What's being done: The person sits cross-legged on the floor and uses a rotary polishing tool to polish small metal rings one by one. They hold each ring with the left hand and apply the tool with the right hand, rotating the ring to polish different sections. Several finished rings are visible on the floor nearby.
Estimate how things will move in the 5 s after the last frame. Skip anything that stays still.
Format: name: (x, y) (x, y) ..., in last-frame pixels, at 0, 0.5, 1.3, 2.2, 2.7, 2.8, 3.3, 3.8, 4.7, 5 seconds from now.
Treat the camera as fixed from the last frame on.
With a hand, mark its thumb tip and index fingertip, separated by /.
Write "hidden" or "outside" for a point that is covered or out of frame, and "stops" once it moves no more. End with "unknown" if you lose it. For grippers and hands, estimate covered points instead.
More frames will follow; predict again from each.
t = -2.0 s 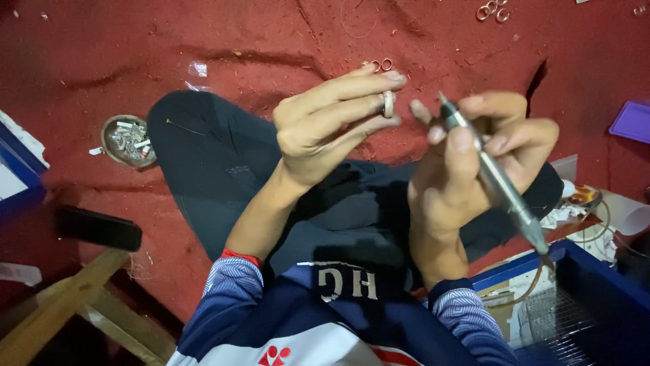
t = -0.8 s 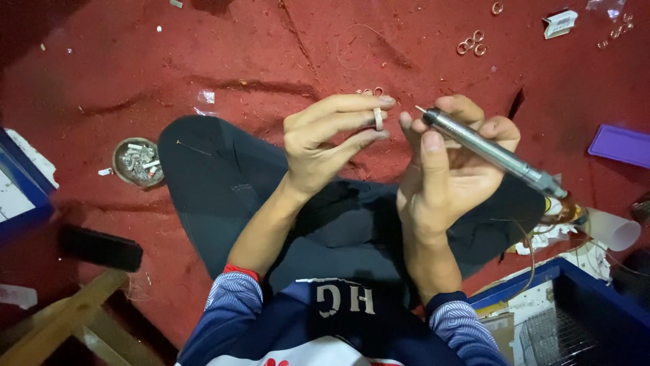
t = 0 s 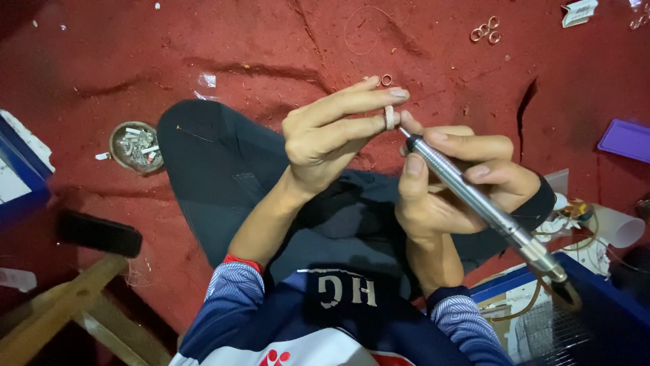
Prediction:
silver rotary polishing tool: (483, 206) (467, 211) (458, 212) (441, 214) (442, 214) (456, 209) (459, 203) (441, 205) (454, 196) (442, 199)
wide pale metal ring: (390, 118) (388, 121) (385, 122) (378, 119) (378, 119) (378, 117) stops
left hand: (390, 128)/(397, 120) (382, 129)/(390, 121) (382, 130)/(389, 119) (378, 133)/(382, 119) (387, 132)/(381, 115) (388, 136)/(381, 115) (382, 128)/(382, 119) (385, 130)/(381, 115) (376, 125)/(383, 112) (381, 127)/(386, 116)
right hand: (411, 154)/(475, 173) (402, 157)/(461, 177) (400, 160)/(459, 177) (388, 153)/(449, 179) (382, 155)/(442, 175) (396, 159)/(457, 172) (405, 156)/(464, 167) (386, 151)/(446, 169) (402, 150)/(459, 161) (391, 149)/(451, 162)

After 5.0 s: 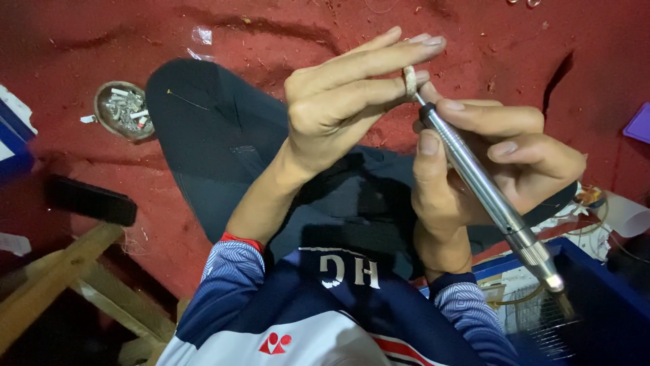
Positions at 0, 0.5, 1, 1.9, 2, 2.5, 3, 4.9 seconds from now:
silver rotary polishing tool: (490, 193) (480, 194) (504, 187) (485, 192) (500, 188) (483, 188) (558, 161) hidden
wide pale metal ring: (409, 81) (410, 79) (414, 82) (411, 79) (411, 78) (411, 78) (403, 72) (463, 107)
left hand: (414, 99)/(422, 85) (408, 98)/(414, 83) (420, 108)/(427, 80) (408, 94)/(413, 78) (415, 101)/(416, 81) (414, 100)/(417, 83) (411, 94)/(412, 79) (445, 116)/(461, 96)
right hand: (430, 128)/(506, 149) (415, 119)/(491, 141) (451, 119)/(525, 161) (420, 125)/(496, 137) (433, 119)/(510, 135) (422, 117)/(499, 134) (514, 121)/(572, 126) outside

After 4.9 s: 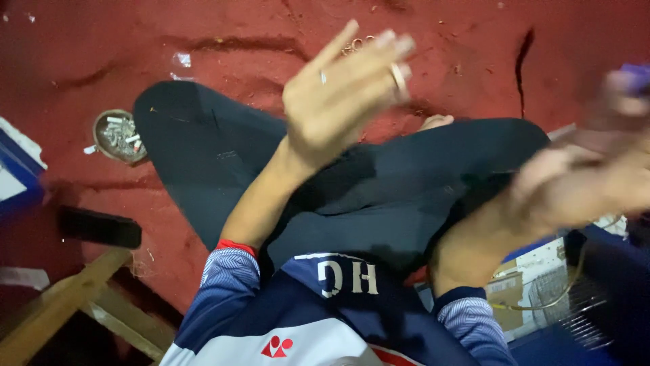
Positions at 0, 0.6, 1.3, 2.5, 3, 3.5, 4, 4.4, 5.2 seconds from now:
silver rotary polishing tool: hidden (444, 85) (446, 67) (402, 100) (391, 95) (397, 91) (400, 97) (388, 98) (434, 130)
wide pale metal ring: (399, 82) outside hidden outside stops
shiny patterned metal ring: hidden hidden hidden (346, 47) (343, 44) (327, 67) (311, 97) (315, 94) (350, 99)
left hand: (393, 96)/(408, 78) (404, 5)/outside (340, 40)/(347, 30) (342, 49)/(350, 42) (335, 43)/(344, 33) (331, 72)/(324, 60) (317, 103)/(307, 88) (318, 100)/(313, 89) (353, 108)/(344, 92)
right hand: outside (413, 73)/(430, 76) (420, 53)/(434, 58) (382, 91)/(396, 90) (365, 89)/(377, 87) (370, 83)/(383, 81) (372, 87)/(385, 86) (363, 89)/(374, 87) (391, 115)/(424, 113)

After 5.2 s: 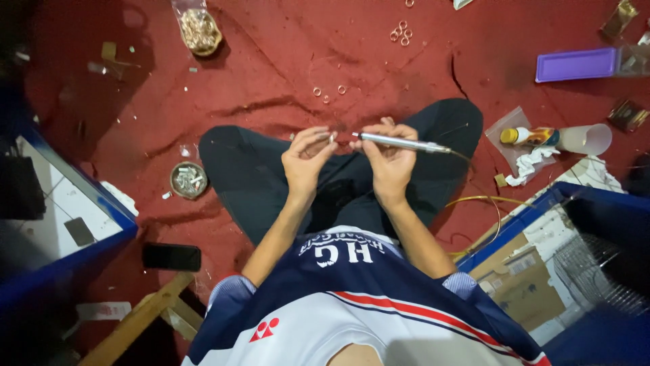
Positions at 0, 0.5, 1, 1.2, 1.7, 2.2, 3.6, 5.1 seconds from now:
silver rotary polishing tool: (402, 143) (427, 164) (433, 188) (425, 191) (416, 202) (412, 205) (416, 206) (392, 220)
shiny patterned metal ring: (332, 137) (350, 127) (346, 149) (343, 151) stops
left hand: (336, 143)/(327, 134) (365, 137)/(354, 129) (358, 163)/(351, 149) (353, 162)/(347, 155) (346, 164)/(339, 155) (345, 162)/(342, 154) (348, 157)/(345, 155) (344, 162)/(337, 156)
right hand: (366, 141)/(390, 133) (367, 139)/(411, 144) (377, 159)/(426, 164) (373, 163)/(417, 168) (360, 173)/(409, 177) (352, 172)/(398, 181) (356, 172)/(402, 178) (342, 183)/(383, 188)

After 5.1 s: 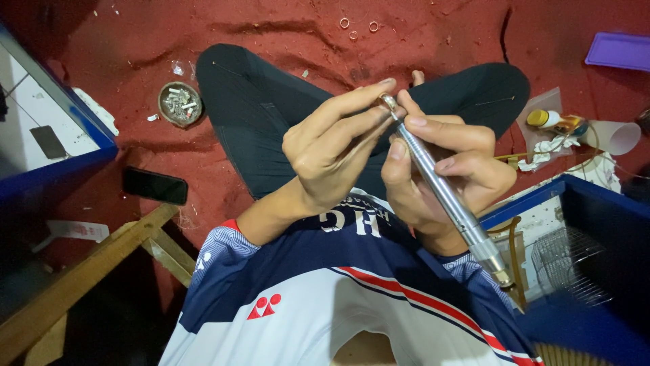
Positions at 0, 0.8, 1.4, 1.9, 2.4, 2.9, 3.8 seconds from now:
silver rotary polishing tool: (452, 201) (456, 202) (472, 193) (471, 194) (469, 196) (470, 197) (475, 195)
left hand: (393, 118)/(387, 109) (392, 120)/(389, 110) (385, 107)/(388, 110) stops
right hand: (396, 145)/(449, 161) (400, 149)/(456, 166) (410, 143)/(466, 155) (406, 145)/(463, 155) (407, 146)/(461, 159) (408, 150)/(464, 160) (412, 147)/(467, 157)

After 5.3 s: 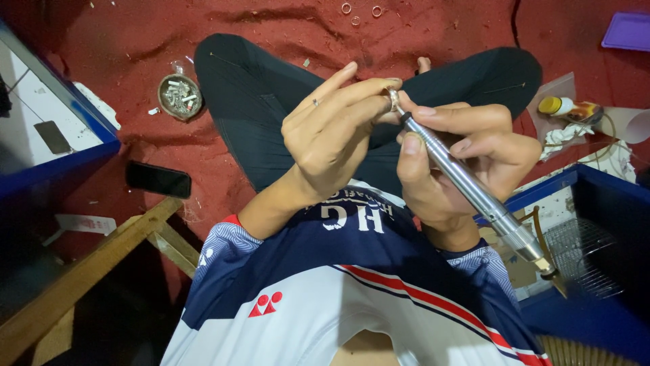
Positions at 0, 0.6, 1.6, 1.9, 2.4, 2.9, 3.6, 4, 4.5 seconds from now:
silver rotary polishing tool: (477, 192) (476, 196) (437, 120) (468, 107) (505, 106) (518, 111) (526, 105) (532, 100) (528, 97)
shiny patterned metal ring: (393, 100) (394, 98) (386, 133) (411, 124) (441, 116) (454, 119) (459, 113) (463, 108) (461, 104)
black smartphone: (158, 179) (158, 179) (158, 179) (158, 179) (151, 171) (143, 174) (56, 95) outside outside
left hand: (370, 103)/(389, 100) (375, 99)/(388, 100) (387, 142)/(357, 120) (152, 97)/(132, 98) (151, 158)/(139, 180) (135, 161)/(112, 189) (97, 87)/(49, 100) (20, 24)/outside (17, 15)/outside
right hand: (411, 132)/(466, 144) (409, 139)/(465, 147) (400, 89)/(440, 95) (443, 77)/(471, 81) (491, 63)/(507, 79) (505, 69)/(521, 88) (519, 57)/(529, 78) (526, 56)/(533, 74) (523, 50)/(530, 71)

